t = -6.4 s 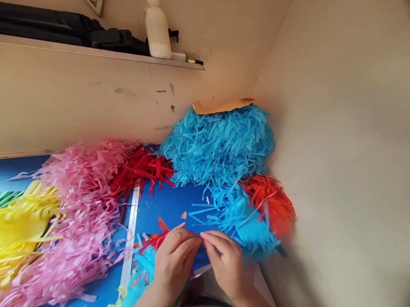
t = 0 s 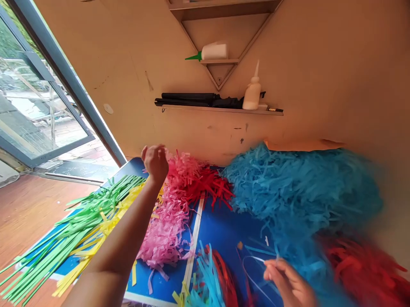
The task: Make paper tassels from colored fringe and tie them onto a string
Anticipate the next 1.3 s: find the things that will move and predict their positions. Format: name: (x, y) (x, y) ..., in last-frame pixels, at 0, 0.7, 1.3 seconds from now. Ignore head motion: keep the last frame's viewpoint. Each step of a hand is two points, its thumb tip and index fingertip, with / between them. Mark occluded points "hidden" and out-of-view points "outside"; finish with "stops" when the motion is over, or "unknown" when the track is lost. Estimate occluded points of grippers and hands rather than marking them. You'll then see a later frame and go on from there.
pink paper tassel: (187, 190) (232, 258) (237, 263)
thin white string: (250, 258) (259, 255) hidden
right hand: (270, 265)/(264, 268) (237, 240)/(232, 242) (242, 247)/(237, 251)

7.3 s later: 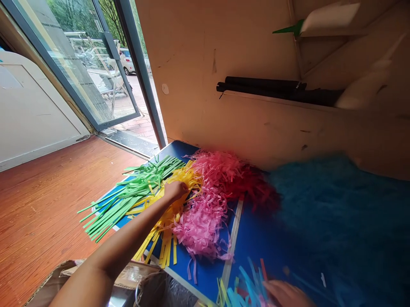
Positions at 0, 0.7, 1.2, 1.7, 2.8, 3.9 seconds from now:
yellow fringed paper sheet: (184, 181) (150, 160) (231, 168) (258, 219) (281, 250) (267, 247)
left hand: (188, 190)/(184, 187) (127, 141)/(120, 135) (245, 195)/(248, 194) (255, 218)/(260, 207) (266, 257)/(275, 245) (255, 235)/(253, 237)

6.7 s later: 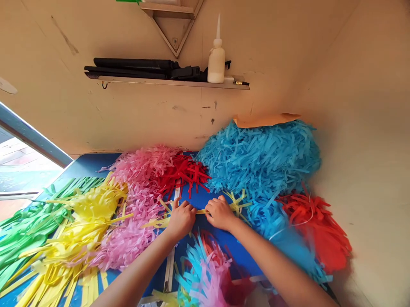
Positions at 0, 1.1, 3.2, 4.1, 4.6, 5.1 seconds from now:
yellow fringed paper sheet: (201, 211) (202, 211) (200, 210) (199, 242) (165, 254) (184, 273)
right hand: (208, 213)/(209, 212) (212, 209)/(212, 209) (202, 211)/(203, 214) (193, 216)/(196, 210) (226, 191)/(223, 191) (224, 205)/(220, 203)

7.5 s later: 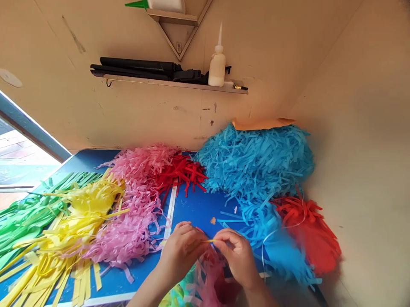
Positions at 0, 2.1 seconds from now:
right hand: (214, 238)/(213, 244) (302, 192)/(295, 196)

